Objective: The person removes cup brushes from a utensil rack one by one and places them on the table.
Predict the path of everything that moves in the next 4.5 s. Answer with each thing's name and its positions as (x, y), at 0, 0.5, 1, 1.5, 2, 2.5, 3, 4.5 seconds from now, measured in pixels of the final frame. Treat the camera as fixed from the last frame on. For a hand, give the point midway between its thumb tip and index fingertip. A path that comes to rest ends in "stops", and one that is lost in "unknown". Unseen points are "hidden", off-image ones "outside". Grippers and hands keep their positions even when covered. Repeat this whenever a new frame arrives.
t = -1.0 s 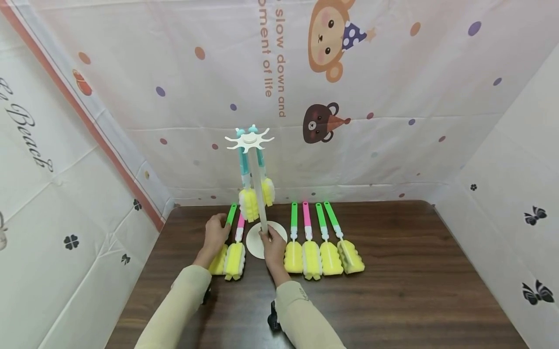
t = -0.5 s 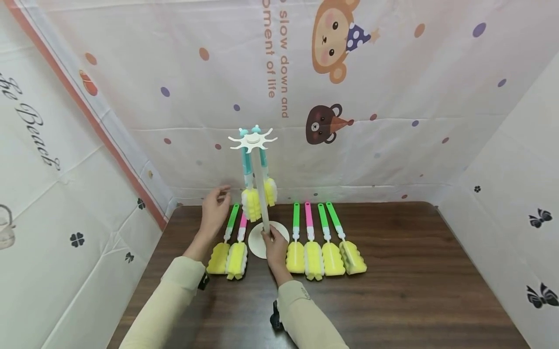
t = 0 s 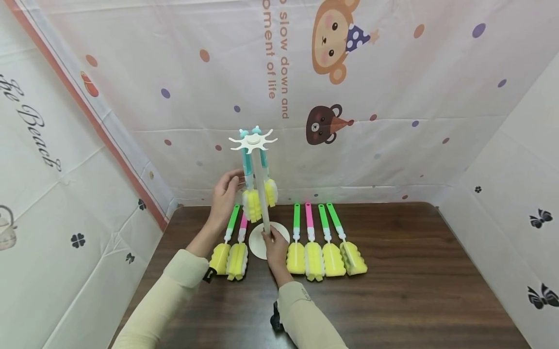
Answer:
blue-handled yellow sponge cup brush: (249, 181) (249, 181) (250, 183) (249, 184) (248, 184) (245, 181) (238, 186) (221, 203)
left hand: (241, 173) (244, 169) (247, 171) (248, 174) (247, 173) (243, 169) (236, 174) (220, 193)

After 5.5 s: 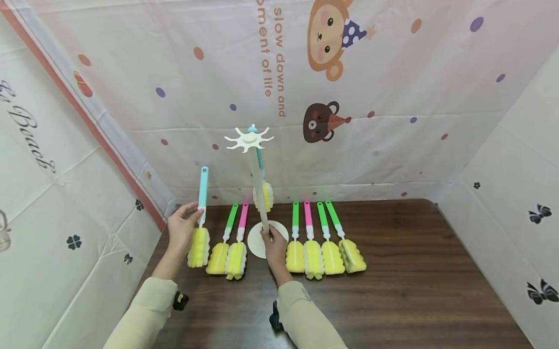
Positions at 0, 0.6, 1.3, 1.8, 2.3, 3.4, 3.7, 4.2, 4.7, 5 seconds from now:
blue-handled yellow sponge cup brush: (201, 218) (206, 230) (208, 230) (211, 232) (218, 234) (220, 234) (220, 235) (208, 246) stops
left hand: (199, 206) (199, 219) (203, 222) (208, 224) (214, 226) (215, 229) (215, 228) (219, 208) (248, 177) (255, 168)

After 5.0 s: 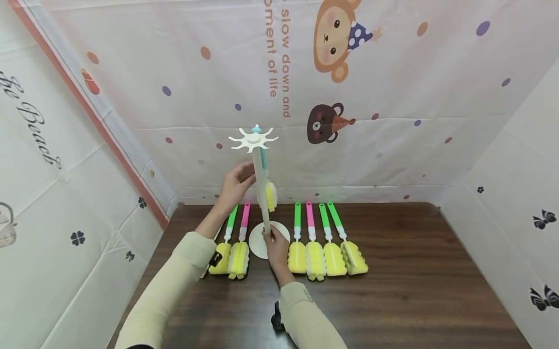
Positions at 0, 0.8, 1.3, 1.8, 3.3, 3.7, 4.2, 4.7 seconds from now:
blue-handled yellow sponge cup brush: (266, 174) (265, 174) (262, 171) (259, 171) (224, 194) (216, 194) (215, 197) (208, 203)
left hand: (259, 169) (264, 167) (261, 161) (260, 161) (229, 183) (221, 184) (219, 181) (212, 188)

